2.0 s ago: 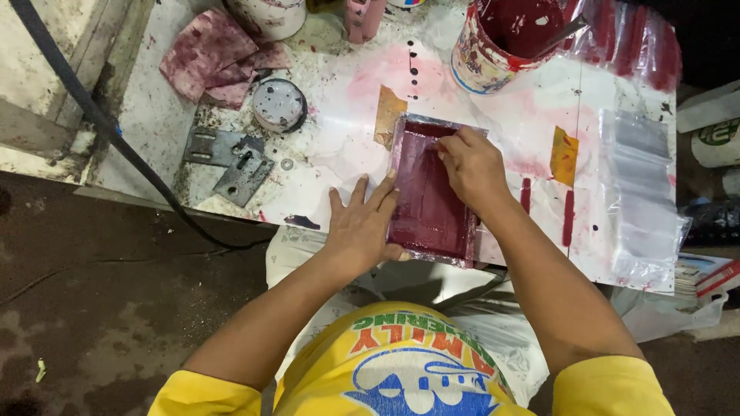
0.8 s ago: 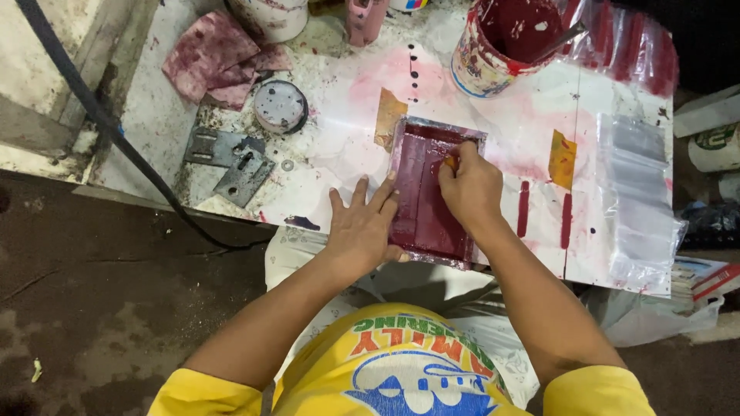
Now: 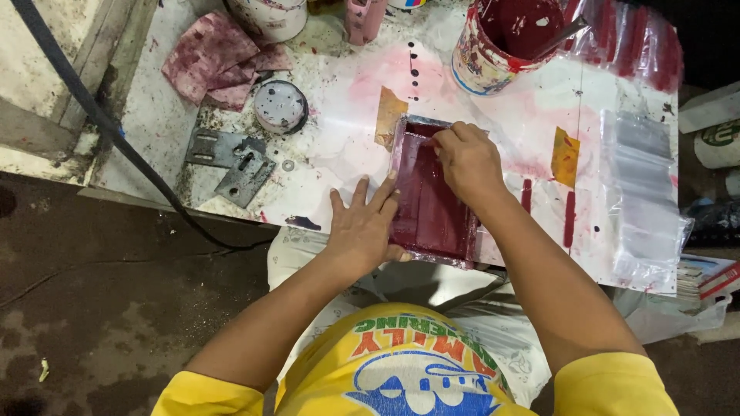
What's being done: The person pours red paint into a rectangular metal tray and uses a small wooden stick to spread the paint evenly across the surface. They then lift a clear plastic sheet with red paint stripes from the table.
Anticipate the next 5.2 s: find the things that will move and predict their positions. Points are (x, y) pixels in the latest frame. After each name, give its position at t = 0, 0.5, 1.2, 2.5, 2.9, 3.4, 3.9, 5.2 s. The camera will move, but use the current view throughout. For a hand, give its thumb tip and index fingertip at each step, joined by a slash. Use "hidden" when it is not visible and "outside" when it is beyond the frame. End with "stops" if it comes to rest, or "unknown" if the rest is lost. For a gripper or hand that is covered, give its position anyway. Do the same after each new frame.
small orange squeegee: (441, 148) (445, 231) (455, 159) (450, 209) (456, 156) (459, 150) (449, 163) (436, 260)
left hand: (402, 255)/(396, 197) (404, 255)/(396, 197) (403, 254)/(396, 197) (406, 256)/(397, 198) (404, 254)/(396, 198) (406, 254)/(396, 197) (402, 254)/(397, 198) (400, 236)/(388, 196)
right hand: (438, 144)/(439, 142) (440, 230)/(443, 224) (449, 165)/(456, 155) (442, 209)/(449, 205) (451, 160)/(459, 151) (456, 154)/(457, 140) (446, 160)/(449, 160) (539, 256)/(541, 243)

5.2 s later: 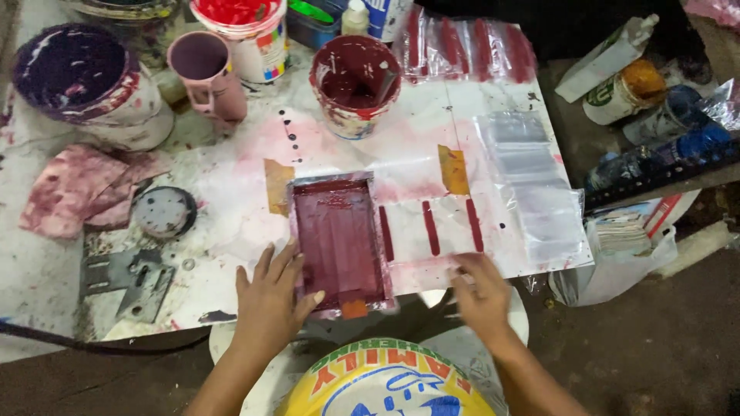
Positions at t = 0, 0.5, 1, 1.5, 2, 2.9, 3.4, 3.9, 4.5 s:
left hand: (321, 294)/(300, 258) (277, 265)/(244, 237) (271, 262)/(234, 235) (265, 262)/(231, 243) (246, 262)/(236, 254) (280, 252)/(272, 250) (291, 251)/(280, 249) (314, 256)/(293, 255) (310, 259)/(291, 261)
right hand: (451, 272)/(449, 259) (518, 238)/(511, 239) (493, 243)/(503, 220) (494, 245)/(510, 214) (535, 249)/(542, 210) (531, 254)/(534, 203) (515, 258)/(518, 199) (504, 251)/(511, 198) (505, 244)/(513, 195)

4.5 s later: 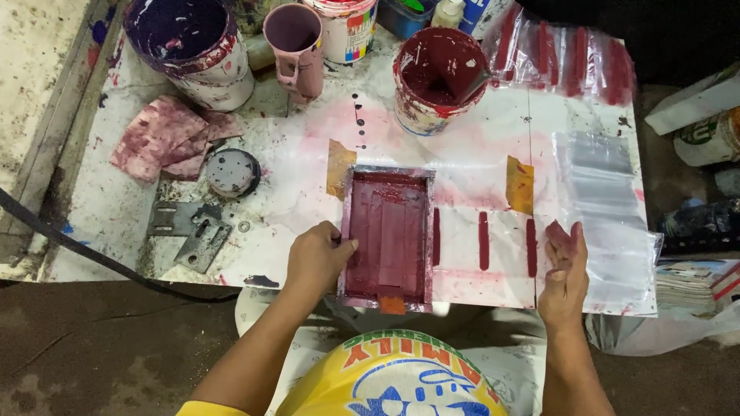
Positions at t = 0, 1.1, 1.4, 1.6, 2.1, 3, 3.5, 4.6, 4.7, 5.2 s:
rectangular screen frame with red paint: (387, 239) (290, 197) (254, 187) (254, 182) (276, 184) (255, 188) stops
left hand: (356, 245)/(337, 243) (255, 221)/(245, 222) (205, 203)/(191, 207) (205, 194)/(196, 192) (218, 186)/(216, 192) (215, 188)/(199, 187) (331, 210)/(326, 200) (371, 224)/(366, 206) (371, 224)/(368, 209) (370, 219)/(366, 203)
right hand: (565, 274)/(583, 224) (563, 275)/(585, 227) (562, 290)/(582, 235) (562, 283)/(586, 235) (562, 280)/(586, 233) (571, 283)/(588, 234) (571, 256)/(571, 248) (564, 255)/(570, 242) stops

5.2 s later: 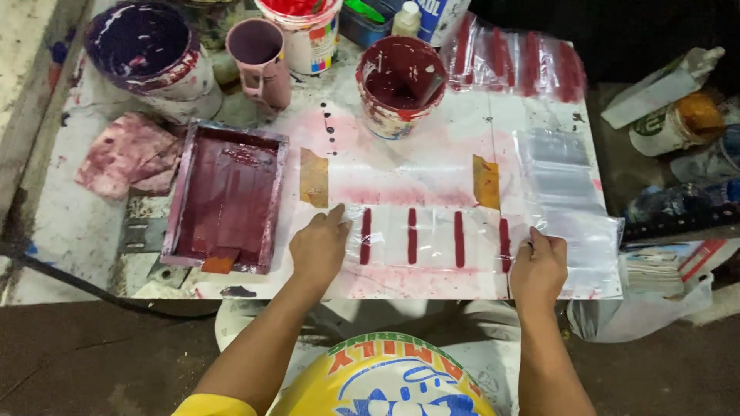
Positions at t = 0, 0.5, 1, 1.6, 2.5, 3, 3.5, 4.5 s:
clear plastic sheet with red stripes: (436, 238) (437, 238) (438, 238) (438, 242) (472, 210) (547, 88) (549, 55) (541, 40)
left hand: (345, 224)/(340, 209) (352, 223)/(348, 204) (351, 223)/(351, 217) (351, 228)/(354, 226) (367, 182)/(363, 183) (435, 37)/(435, 43) (458, 24)/(454, 25) (459, 5)/(474, 5)
right hand: (531, 243)/(535, 231) (539, 246)/(543, 234) (525, 242)/(527, 239) (528, 245)/(529, 246) (580, 223)/(594, 214) (640, 110)/(651, 102) (642, 76)/(655, 66) (622, 53)/(625, 43)

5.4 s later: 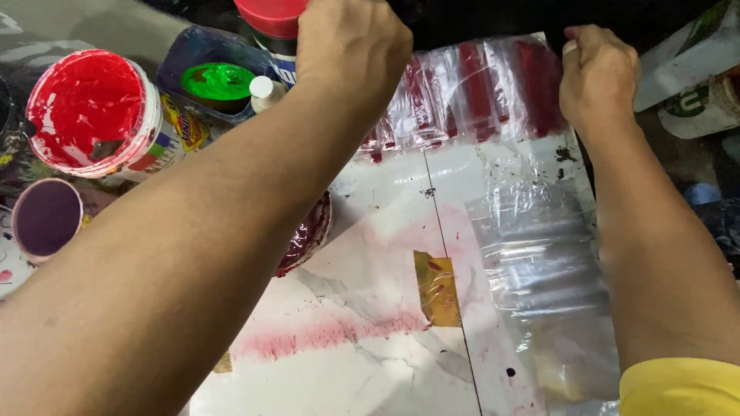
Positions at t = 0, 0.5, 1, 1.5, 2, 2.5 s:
clear plastic sheet with red stripes: (451, 95) (454, 126) stops
blank clear plastic sheet: (549, 303) (549, 303) (549, 303) (540, 295) (547, 313) (562, 343)
left hand: (347, 57)/(367, 78) (384, 48)/(381, 55) (494, 239)/(503, 235) (500, 275)/(498, 258) (521, 292)/(511, 283) (566, 331)/(567, 335)
right hand: (573, 42)/(567, 33) (631, 113)/(644, 117) (607, 310)/(599, 299) (548, 336)/(556, 326) (583, 334)/(582, 336) outside/(621, 396)

